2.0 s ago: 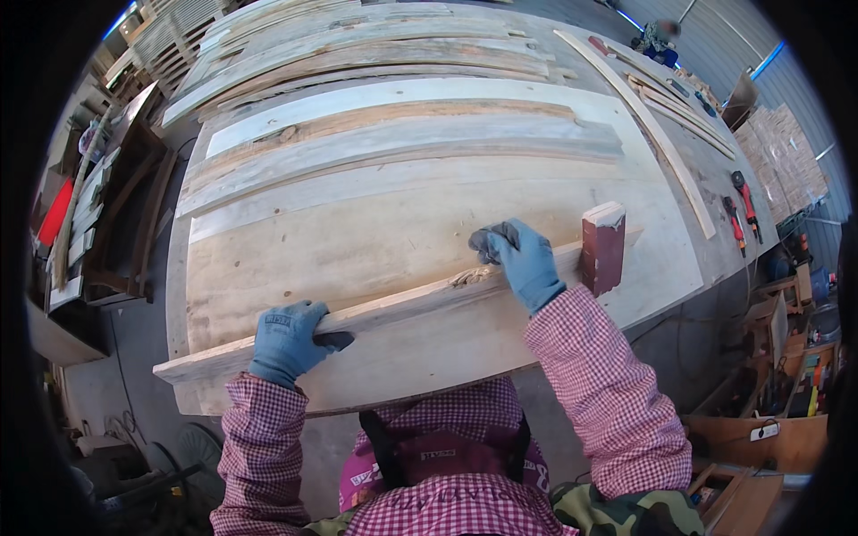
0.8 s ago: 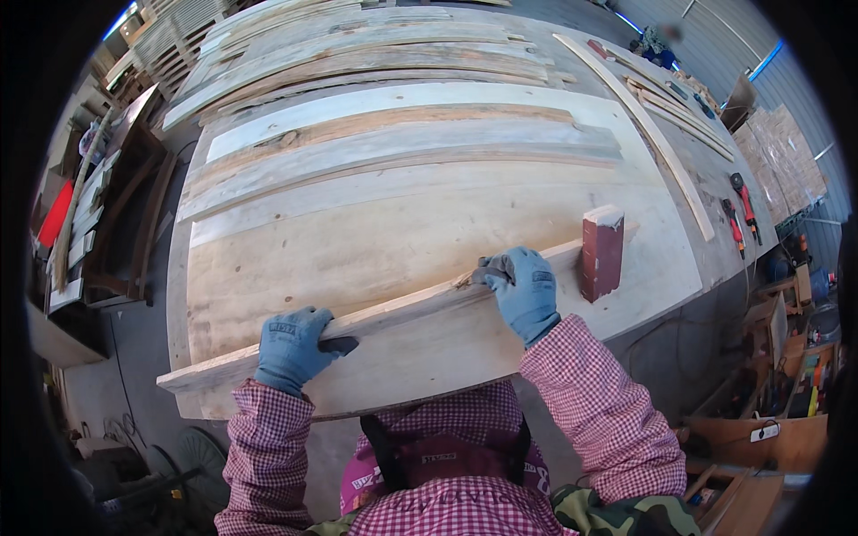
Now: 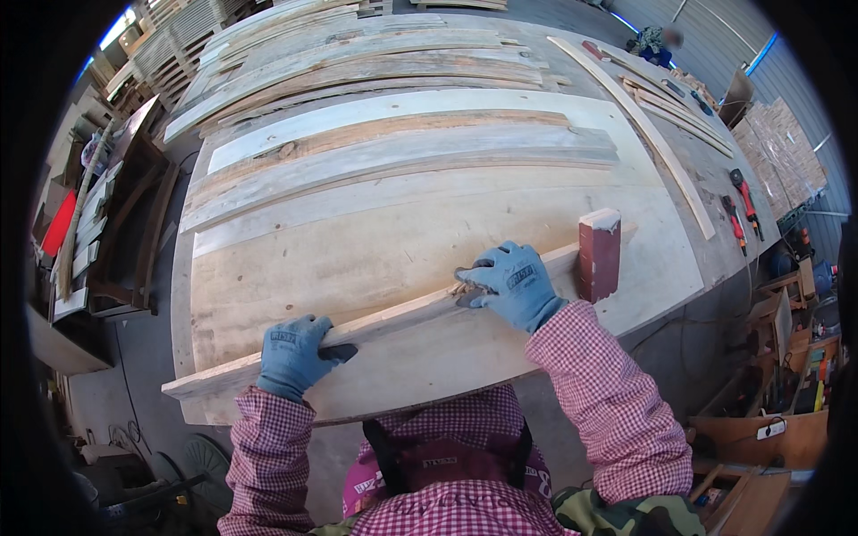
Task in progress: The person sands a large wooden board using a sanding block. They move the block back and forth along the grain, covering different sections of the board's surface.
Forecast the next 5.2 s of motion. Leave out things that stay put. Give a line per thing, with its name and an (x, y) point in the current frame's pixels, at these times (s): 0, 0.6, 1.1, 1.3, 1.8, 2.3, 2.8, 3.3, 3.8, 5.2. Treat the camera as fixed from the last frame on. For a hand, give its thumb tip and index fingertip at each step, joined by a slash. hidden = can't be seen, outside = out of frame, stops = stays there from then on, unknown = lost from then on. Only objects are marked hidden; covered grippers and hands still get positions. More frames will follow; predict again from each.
right hand: (470, 301)/(462, 277) (471, 270)/(471, 265) (484, 258)/(488, 258) (494, 255)/(490, 260) (508, 257)/(498, 258) (481, 277)/(484, 259) (546, 232)/(536, 257) (632, 382)/(642, 354) (546, 327)/(566, 300) (487, 298)/(496, 281)

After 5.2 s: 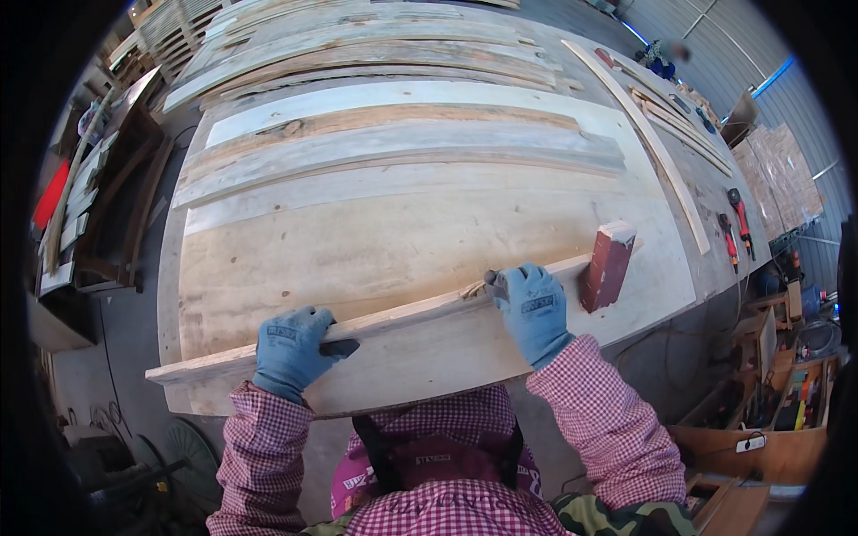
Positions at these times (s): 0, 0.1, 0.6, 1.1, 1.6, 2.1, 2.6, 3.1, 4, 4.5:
long pale wooden board with knot on edge: (409, 315) (411, 315) (408, 312) (406, 313) (408, 314) (416, 309) (413, 313) (412, 310) (444, 278) (429, 291)
red sanding block: (607, 267) (607, 267) (607, 267) (607, 267) (607, 267) (612, 266) (466, 287) (566, 249) (416, 288) (625, 254)
left hand: (350, 343)/(323, 330) (352, 344)/(325, 333) (350, 341)/(324, 329) (348, 343)/(323, 331) (350, 342)/(324, 330) (350, 341)/(324, 328) (348, 341)/(320, 330) (347, 342)/(318, 331) (329, 337)/(303, 320) (283, 348)/(261, 325)
right hand: (491, 296)/(501, 280) (488, 314)/(498, 296) (488, 293)/(481, 280) (488, 288)/(490, 281) (553, 289)/(564, 290) (599, 291)/(645, 249) (443, 323)/(471, 258) (548, 267)/(574, 230) (384, 308)/(400, 267) (596, 265)/(625, 241)

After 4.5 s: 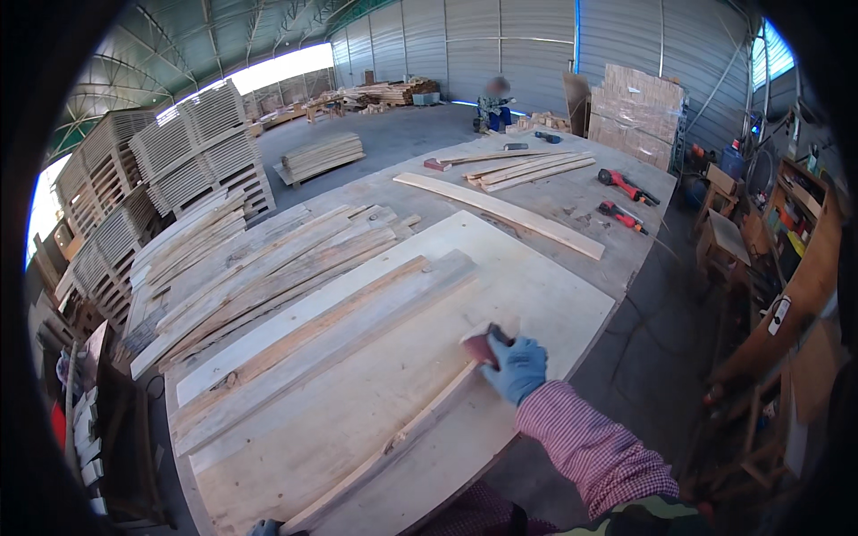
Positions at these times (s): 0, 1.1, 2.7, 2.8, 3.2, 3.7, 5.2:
long pale wooden board with knot on edge: (389, 453) (412, 413) (393, 445) (388, 447) (378, 450) (385, 460) (428, 437)
red sanding block: (487, 347) (369, 443) (428, 384) (405, 399) (390, 410) (333, 482) (486, 335)
left hand: (303, 534)/(279, 523) (361, 491)/(336, 484) (331, 515)/(311, 508) (330, 516)/(309, 509) (331, 514)/(308, 503) (338, 517)/(317, 512) outside/(289, 524)
right hand: (485, 364)/(495, 330) (386, 467)/(366, 437) (430, 412)/(424, 367) (415, 429)/(405, 384) (406, 432)/(385, 394) (366, 495)/(336, 454) (500, 353)/(497, 327)

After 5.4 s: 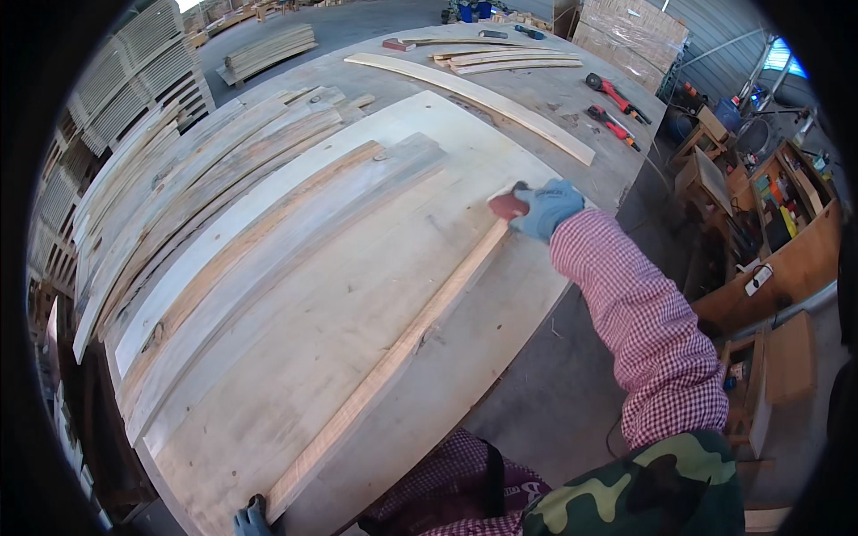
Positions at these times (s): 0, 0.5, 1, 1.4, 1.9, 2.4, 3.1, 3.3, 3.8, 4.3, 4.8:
long pale wooden board with knot on edge: (398, 359) (400, 359) (385, 364) (393, 361) (370, 367) (363, 370) (372, 375) (381, 370) (351, 401) (379, 354) (387, 353)
red sanding block: (511, 205) (514, 209) (423, 287) (526, 177) (450, 239) (440, 248) (503, 182) (428, 254) (467, 238) (376, 319) (455, 241)
left hand: (279, 516)/(257, 497) (282, 517)/(260, 499) (275, 524)/(254, 501) (275, 521)/(256, 503) (264, 516)/(249, 499) (263, 516)/(248, 498) (268, 512)/(250, 504) (273, 502)/(257, 500) (252, 527)/(230, 521) (293, 488)/(269, 483) (288, 486)/(257, 470)
right hand: (506, 227)/(511, 199) (509, 226)/(524, 209) (444, 307)/(438, 272) (523, 192)/(539, 170) (457, 267)/(457, 218) (453, 276)/(444, 232) (497, 202)/(511, 166) (437, 284)/(433, 234) (466, 262)/(464, 213) (389, 342)/(372, 290) (448, 273)/(458, 219)

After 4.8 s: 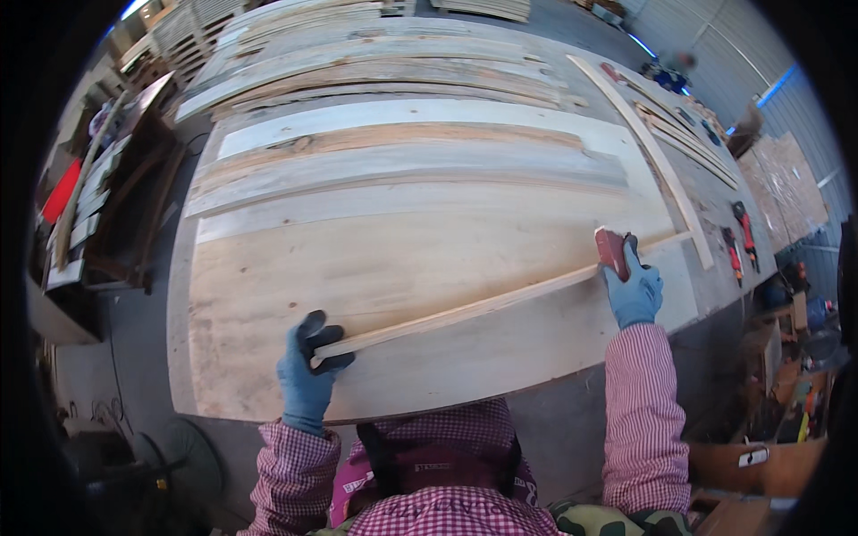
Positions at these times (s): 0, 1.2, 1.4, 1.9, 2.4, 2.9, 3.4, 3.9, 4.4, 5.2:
long pale wooden board with knot on edge: (523, 296) (524, 290) (530, 285) (511, 291) (511, 281) (509, 279) (509, 280) (512, 292) (534, 285) (524, 267)
red sanding block: (613, 253) (348, 325) (371, 318) (344, 326) (391, 292) (376, 293) (480, 264) (364, 314) (323, 328) (587, 321)
left hand: (337, 351)/(316, 318) (351, 351)/(300, 305) (352, 349)/(296, 301) (352, 342)/(301, 295) (355, 339)/(329, 312) (355, 335)/(331, 308) (359, 342)/(332, 312) (354, 351)/(289, 298) (334, 345)/(278, 303) (309, 332)/(301, 309)
right hand: (593, 272)/(623, 240) (366, 365)/(355, 303) (399, 357)/(383, 298) (380, 358)/(339, 316) (399, 333)/(386, 278) (377, 332)/(375, 269) (463, 296)/(480, 240) (379, 355)/(378, 286) (344, 365)/(341, 311) (569, 341)/(608, 305)

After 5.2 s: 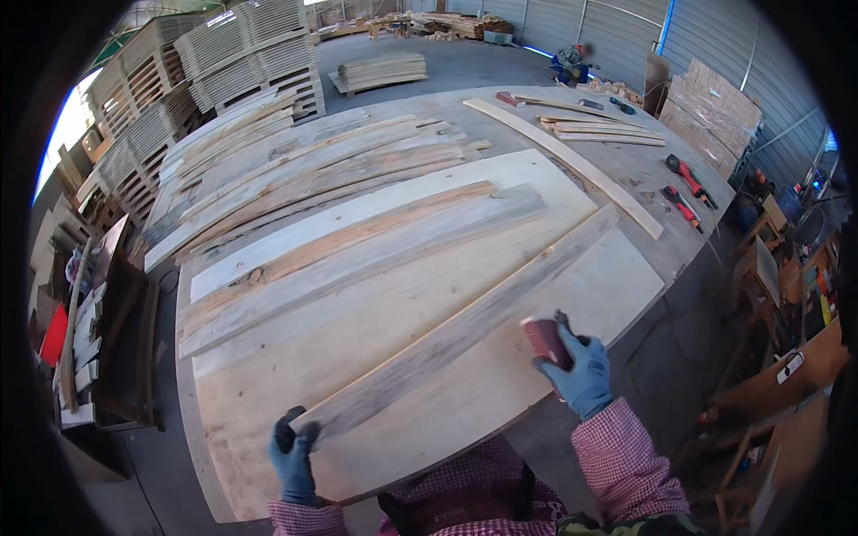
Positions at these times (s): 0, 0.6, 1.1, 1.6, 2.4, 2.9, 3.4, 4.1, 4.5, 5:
long pale wooden board with knot on edge: (469, 322) (395, 320) (427, 307) (418, 287) (407, 244) (412, 250) (412, 250) (412, 250) (412, 250) hidden
long greyish wooden plank: (365, 263) (365, 263) (365, 263) (365, 263) (365, 263) (378, 264) (381, 268) (380, 258) (382, 258) (364, 276)
left hand: (310, 429)/(298, 412) (195, 407)/(187, 402) (349, 361)/(325, 322) (366, 351)/(340, 309) (335, 292)/(321, 249) (339, 298)/(329, 256) (341, 296)/(331, 255) (345, 295)/(330, 253) (345, 293)/(329, 251) (354, 271)/(335, 239)
right hand: (536, 367)/(561, 322) (529, 369)/(554, 330) (530, 371)/(552, 336) (530, 373)/(552, 339) (533, 379)/(555, 345) (533, 380)/(555, 345) (534, 380)/(556, 345) stops

